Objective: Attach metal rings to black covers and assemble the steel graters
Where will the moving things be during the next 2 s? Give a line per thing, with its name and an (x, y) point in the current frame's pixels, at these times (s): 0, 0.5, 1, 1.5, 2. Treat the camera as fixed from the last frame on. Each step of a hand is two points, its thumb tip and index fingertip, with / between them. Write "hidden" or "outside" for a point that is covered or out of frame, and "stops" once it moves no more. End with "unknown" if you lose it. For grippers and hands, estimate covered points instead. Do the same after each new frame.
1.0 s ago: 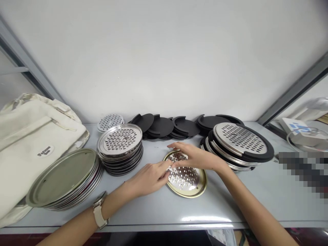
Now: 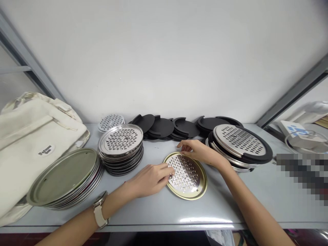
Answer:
right hand: (182, 152)/(178, 150) (180, 152)/(176, 150) (178, 150)/(175, 151) (177, 142)/(171, 143) (177, 142)/(169, 143)

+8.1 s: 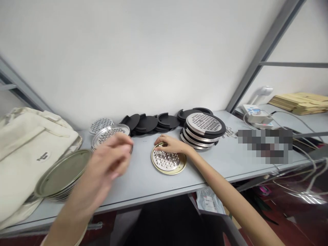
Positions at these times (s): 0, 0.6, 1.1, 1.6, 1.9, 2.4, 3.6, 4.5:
thin perforated steel disc: (167, 159) (161, 159) (159, 157) (159, 159) stops
left hand: (107, 191)/(113, 187) (158, 145)/(158, 148) (153, 142)/(151, 143) (153, 142)/(155, 143) (152, 140)/(152, 142) (153, 144)/(150, 145) (114, 151)/(114, 149) (110, 141)/(116, 133)
right hand: (156, 150)/(156, 147) (157, 146)/(158, 143) (157, 142)/(157, 143) (156, 145)/(156, 147) (158, 144)/(158, 144) (166, 145)/(169, 146) (171, 150)/(170, 152) (171, 150)/(170, 152)

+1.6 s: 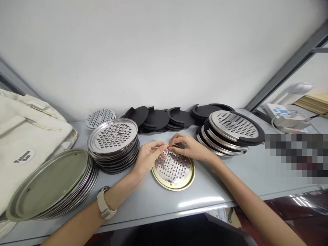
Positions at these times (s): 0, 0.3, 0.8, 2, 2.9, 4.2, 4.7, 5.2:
perforated steel grater lid: (113, 136) (113, 136) (113, 136) (113, 136) (111, 137) (112, 136) (106, 125) (175, 161)
left hand: (169, 146)/(169, 146) (168, 144)/(165, 145) (169, 150)/(163, 149) (119, 160)/(118, 154) (113, 146)/(121, 133) (120, 150)/(112, 152) (101, 150)/(99, 154) (156, 152)/(155, 159)
right hand: (170, 148)/(169, 150) (172, 147)/(171, 147) (182, 148)/(184, 149) (189, 156)/(186, 157) (189, 156)/(187, 158) (188, 155)/(186, 157) (189, 155)/(186, 155) (210, 149)/(197, 164)

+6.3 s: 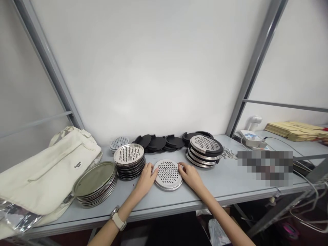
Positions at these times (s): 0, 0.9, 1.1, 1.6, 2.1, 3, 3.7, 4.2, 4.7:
perforated steel grater lid: (168, 174) (170, 174) (170, 175) (170, 175) (170, 175) (170, 176) (183, 174) (190, 160) (183, 162)
black round cover: (175, 141) (175, 141) (175, 141) (175, 141) (176, 142) (164, 143) (167, 154) (170, 162) (173, 161)
left hand: (157, 168)/(155, 172) (160, 168)/(158, 168) (166, 161)/(166, 163) (165, 157)/(165, 162) (161, 150)/(164, 154) (163, 149)/(161, 157) unknown
right hand: (179, 165)/(177, 166) (180, 160)/(179, 159) (175, 148)/(173, 146) (171, 146)/(172, 146) (171, 148)/(172, 147) (179, 165)/(184, 167) (186, 159)/(184, 156) (196, 149)/(198, 146) (190, 151)/(190, 150)

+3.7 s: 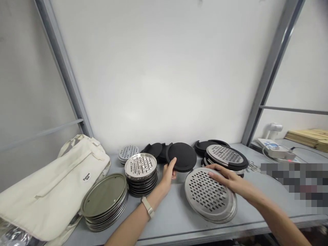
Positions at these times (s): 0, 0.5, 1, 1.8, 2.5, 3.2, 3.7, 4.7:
perforated steel grater lid: (209, 193) (214, 175) (204, 176) (212, 179) (212, 178) (213, 178) (214, 178) (207, 177)
black round cover: (184, 165) (188, 175) (191, 174) (195, 177) (199, 177) (200, 178) (201, 179) (196, 176)
right hand: (210, 173)/(205, 169) (221, 161)/(219, 157) (211, 163)/(210, 162) (217, 162)/(212, 159) (218, 160)/(215, 158) (219, 160)/(217, 162) (220, 158)/(217, 159) (217, 161)/(214, 163)

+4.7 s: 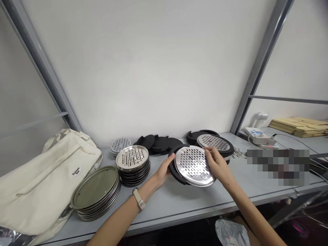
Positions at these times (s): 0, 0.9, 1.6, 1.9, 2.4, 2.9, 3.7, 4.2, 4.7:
perforated steel grater lid: (195, 165) (188, 166) (187, 167) (186, 167) (186, 168) (186, 168) (183, 166) (184, 173) (185, 173)
black round cover: (186, 165) (179, 165) (180, 166) (180, 166) (181, 166) (182, 167) (181, 166) (182, 173) (183, 173)
left hand: (172, 154)/(179, 159) (167, 151)/(173, 152) (166, 151)/(173, 151) (166, 152)/(172, 153) (165, 153)/(171, 152) (167, 153)/(175, 153) (168, 152)/(174, 153) (172, 155)/(177, 162) (171, 161)/(168, 168)
right hand: (205, 150)/(203, 152) (196, 151)/(199, 159) (196, 153)/(197, 160) (195, 153)/(197, 161) (198, 155)/(199, 162) (202, 156)/(197, 162) (199, 158)/(196, 164) (201, 172)/(206, 174) unknown

